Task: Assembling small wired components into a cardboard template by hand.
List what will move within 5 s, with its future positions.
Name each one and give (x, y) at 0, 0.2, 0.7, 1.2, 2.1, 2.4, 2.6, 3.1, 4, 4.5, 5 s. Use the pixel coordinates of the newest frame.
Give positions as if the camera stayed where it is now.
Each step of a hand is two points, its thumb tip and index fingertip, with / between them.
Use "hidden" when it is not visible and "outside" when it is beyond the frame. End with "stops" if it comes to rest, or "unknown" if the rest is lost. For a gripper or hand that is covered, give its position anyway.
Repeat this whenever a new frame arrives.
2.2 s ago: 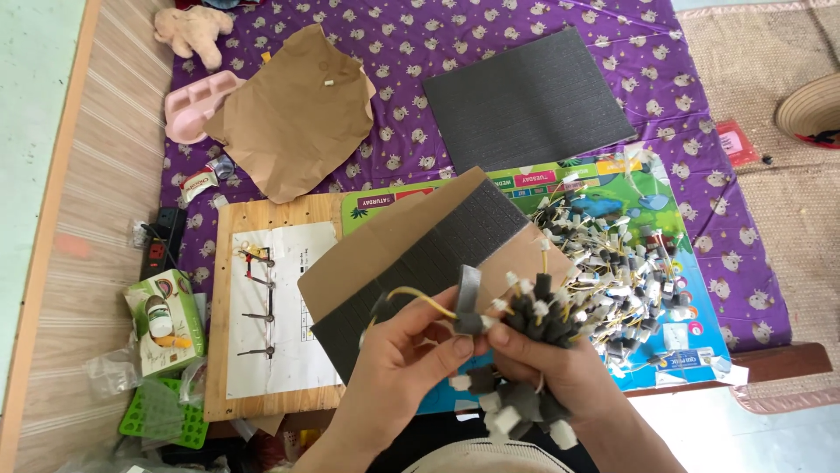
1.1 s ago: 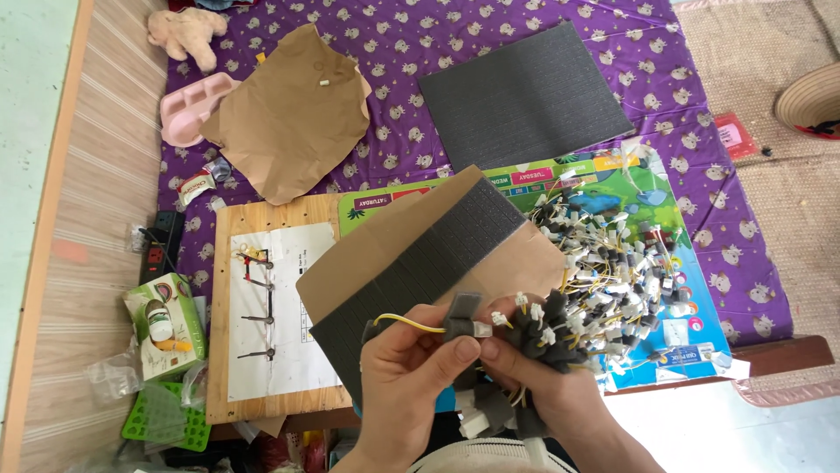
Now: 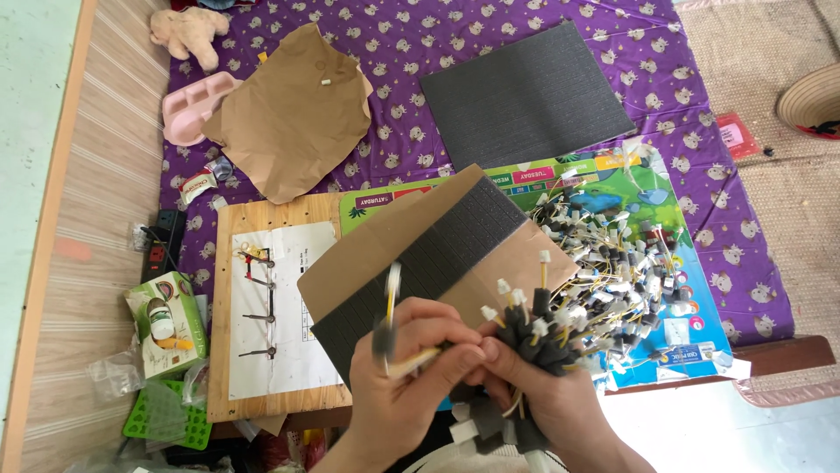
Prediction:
bundle of yellow wires with white connectors and foam: (525, 361) (540, 347) (545, 365) (693, 369) (562, 339) (559, 357) (563, 364) (588, 360) (583, 344) (567, 337) (576, 340)
yellow wire with white connectors: (394, 357) (452, 312) (491, 332) hidden hidden hidden hidden hidden hidden hidden hidden
yellow wire with white connectors: hidden hidden hidden hidden hidden hidden hidden (520, 292) (504, 285) (509, 297) (517, 289)
dark gray foam strip: (449, 348) (480, 353) hidden hidden hidden hidden hidden hidden hidden hidden hidden
left hand: (475, 349)/(476, 338) (454, 337)/(451, 375) (496, 357)/(483, 375) (581, 294)/(551, 313) (513, 297)/(515, 296) (518, 315)/(532, 316) (527, 331)/(543, 321) (511, 292)/(511, 290) (497, 290)/(501, 285) (479, 270)/(485, 254) (514, 274)/(517, 266)
right hand: (484, 344)/(475, 348) (514, 309)/(502, 335) (511, 346)/(483, 324) (672, 329)/(681, 344) (535, 305)/(516, 296) (528, 332)/(515, 321) (527, 346)/(525, 345) (553, 330)/(531, 315) (557, 303)/(542, 300) (540, 295)/(527, 291) (556, 297)/(556, 290)

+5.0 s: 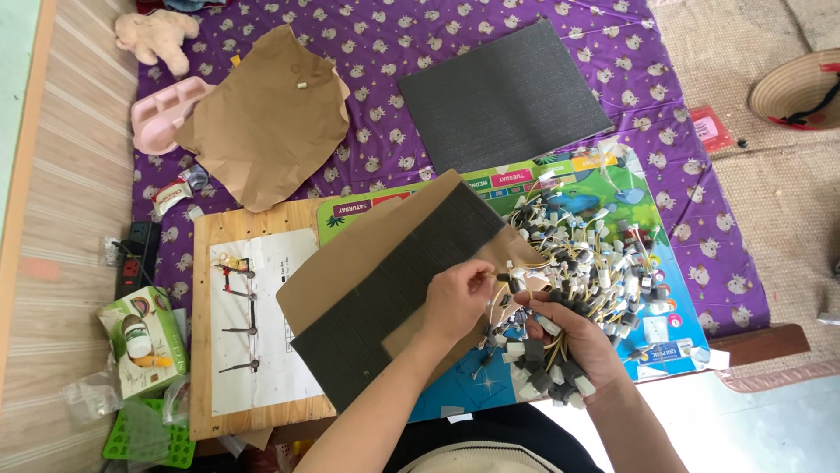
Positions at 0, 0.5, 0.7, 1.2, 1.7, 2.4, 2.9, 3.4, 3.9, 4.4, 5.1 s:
bundle of yellow wires with white connectors and foam: (555, 347) (580, 348) (566, 350) (608, 333) (515, 365) (441, 359) (443, 357) (440, 355) (432, 366) (471, 355) (483, 366)
yellow wire with white connectors: (496, 297) (487, 304) (499, 295) (478, 294) (474, 310) (403, 313) (403, 311) (401, 309) (365, 309) (417, 273) (385, 313)
dark gray foam strip: hidden hidden hidden hidden hidden hidden hidden hidden (362, 384) (383, 344) (379, 335)
left hand: (492, 281)/(496, 273) (493, 279)/(488, 279) (527, 292)/(525, 289) (468, 293)/(477, 283) (438, 298)/(444, 305) (364, 364)/(377, 359) (380, 375)/(378, 366) (396, 390)/(381, 370) (362, 406)/(343, 391) (390, 333)/(393, 346) (388, 323)/(401, 327)
right hand: (535, 304)/(535, 296) (558, 311)/(541, 304) (541, 309)/(527, 308) (591, 291)/(574, 281) (475, 357)/(473, 336) (410, 347)/(418, 350) (415, 346)/(407, 338) (415, 348)/(409, 337) (393, 365)/(372, 362) (435, 333)/(412, 309) (449, 345)/(439, 330)

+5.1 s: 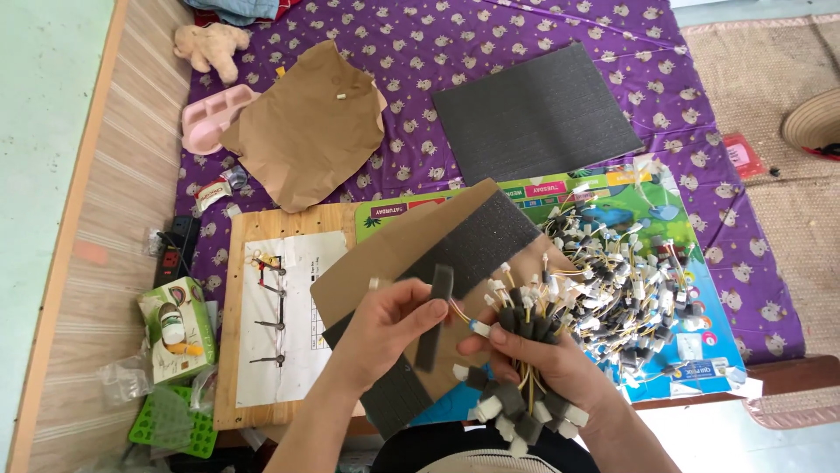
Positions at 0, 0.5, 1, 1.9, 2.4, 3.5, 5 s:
bundle of yellow wires with white connectors and foam: (528, 357) (519, 354) (519, 355) (521, 368) (533, 381) (546, 354) (533, 366)
yellow wire with white connectors: (440, 297) (439, 287) (440, 297) (429, 308) (410, 367) (447, 282) (414, 377)
dark gray foam strip: (434, 317) (457, 318) (460, 319) (460, 338) (451, 357) (477, 326) (466, 346)
left hand: (444, 305)/(454, 312) (461, 320)/(449, 355) (459, 320)/(447, 352) (463, 337)/(455, 330) (430, 313)/(454, 316) (478, 357)/(479, 354) (492, 368)/(485, 333)
right hand: (496, 335)/(484, 321) (486, 322)/(477, 320) (485, 320)/(477, 321) (483, 341)/(473, 335) (497, 383)/(487, 366) (507, 323)/(496, 321) (489, 337)/(490, 369)

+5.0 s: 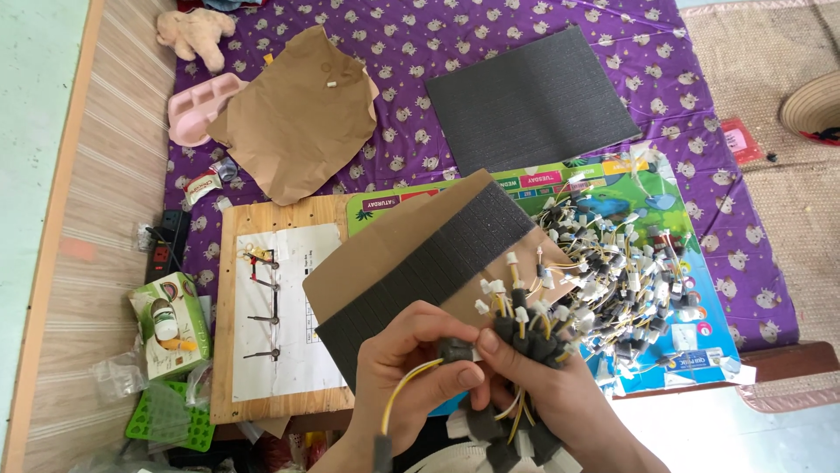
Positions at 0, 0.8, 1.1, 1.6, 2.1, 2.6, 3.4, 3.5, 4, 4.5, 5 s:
bundle of yellow wires with white connectors and foam: (525, 368) (584, 368) (621, 352) (563, 321) (543, 322) (550, 325) (533, 349) (529, 347) (495, 347) (487, 352) (483, 350)
yellow wire with white connectors: hidden (512, 307) (518, 304) (523, 282) (510, 299) (479, 284) (464, 299) (455, 297) (434, 325) (444, 292) (440, 292)
left hand: (481, 374)/(474, 338) (494, 330)/(486, 357) (514, 308)/(513, 287) (523, 291)/(519, 293) (513, 287)/(504, 296) (487, 272)/(483, 279) (463, 288)/(460, 287) (448, 279)/(443, 271) (397, 353)/(403, 332) (406, 365)/(403, 364) (295, 357)/(297, 349)
right hand: (480, 338)/(481, 371) (547, 342)/(532, 333) (588, 310)/(573, 311) (537, 283)/(537, 273) (507, 304)/(517, 308) (512, 299)/(518, 291) (494, 329)/(488, 324) (488, 326)/(483, 318) (465, 322)/(466, 320) (459, 324)/(455, 330) (456, 325)/(454, 323)

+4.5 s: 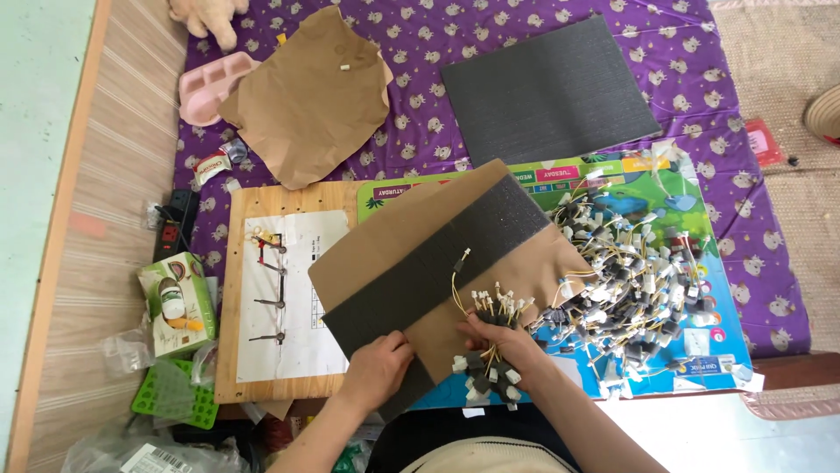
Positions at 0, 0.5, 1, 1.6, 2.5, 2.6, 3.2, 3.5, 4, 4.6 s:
bundle of yellow wires with white connectors and foam: (495, 346) (491, 342) (478, 343) (475, 343) (489, 350) (505, 345) (517, 342) (523, 349) (521, 357) (510, 347)
yellow wire with white connectors: (454, 282) (450, 282) (438, 288) (430, 290) (425, 277) (454, 268) (448, 247) (452, 248) (450, 254) (447, 247)
dark gray foam strip: hidden hidden hidden hidden (440, 353) (450, 340) (447, 309) (460, 313) (459, 312) (432, 307)
left hand: (412, 354)/(408, 353) (301, 340)/(303, 332) (382, 356)/(390, 350) (400, 363)/(390, 351) (444, 313)/(424, 268) (458, 307)/(458, 321) (444, 308)/(432, 234) (460, 310)/(449, 241) (465, 308)/(453, 242) (426, 330)/(418, 319)
right hand: (468, 316)/(463, 321) (466, 316)/(463, 315) (454, 320)/(453, 319) (447, 321)/(451, 326) (453, 329)/(440, 328) (475, 317)/(464, 310) (479, 309)/(473, 305) (484, 318)/(481, 308) (471, 335)/(477, 326) (476, 310)/(469, 304)

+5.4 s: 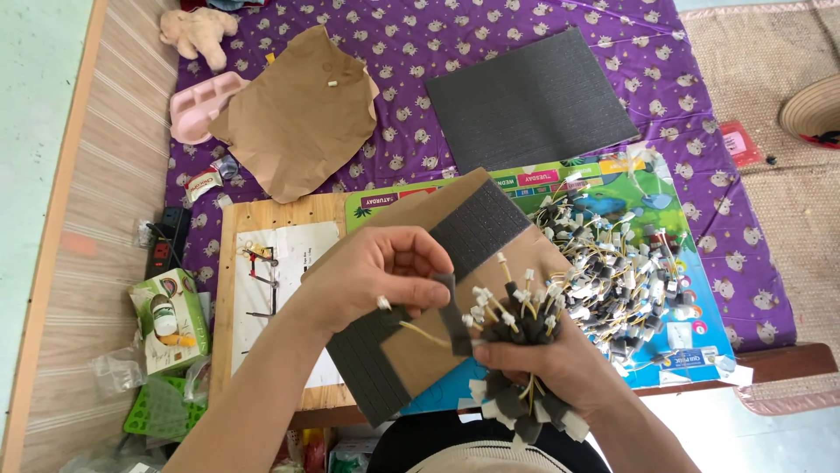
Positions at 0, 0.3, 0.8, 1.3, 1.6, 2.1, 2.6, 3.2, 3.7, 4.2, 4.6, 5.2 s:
bundle of yellow wires with white connectors and foam: (528, 357) (529, 348) (522, 360) (531, 360) (530, 361) (515, 375) (509, 364) (647, 354) (549, 352) (529, 351) (517, 356) (518, 349)
yellow wire with white connectors: (420, 331) (430, 376) (430, 261) (411, 305) (396, 303) (390, 341) (466, 353) hidden hidden hidden hidden hidden
yellow wire with white connectors: hidden hidden hidden hidden hidden hidden hidden (502, 349) (471, 326) (468, 315) (468, 312) (474, 310)
dark gray foam strip: (451, 315) (474, 329) (467, 305) (464, 322) (463, 332) (455, 344) hidden hidden hidden hidden hidden hidden
left hand: (448, 300)/(446, 278) (475, 367)/(466, 356) (438, 334)/(455, 322) (467, 351)/(480, 301) (474, 360)/(476, 318) (472, 352)/(466, 339) (494, 396)/(457, 431) (475, 333)/(480, 334) (451, 302)/(451, 302) (455, 331)/(456, 332) (448, 311)/(460, 313) (457, 313)/(463, 313)
right hand: (476, 358)/(487, 341) (482, 324)/(511, 328) (493, 314)/(479, 332) (485, 338)/(492, 335) (484, 334)/(490, 347) (474, 331)/(479, 365) (464, 353)/(466, 337) (611, 321)/(600, 305) (523, 337)/(523, 333) (499, 322)/(491, 328) (482, 331)/(498, 345) (496, 321)/(481, 306)

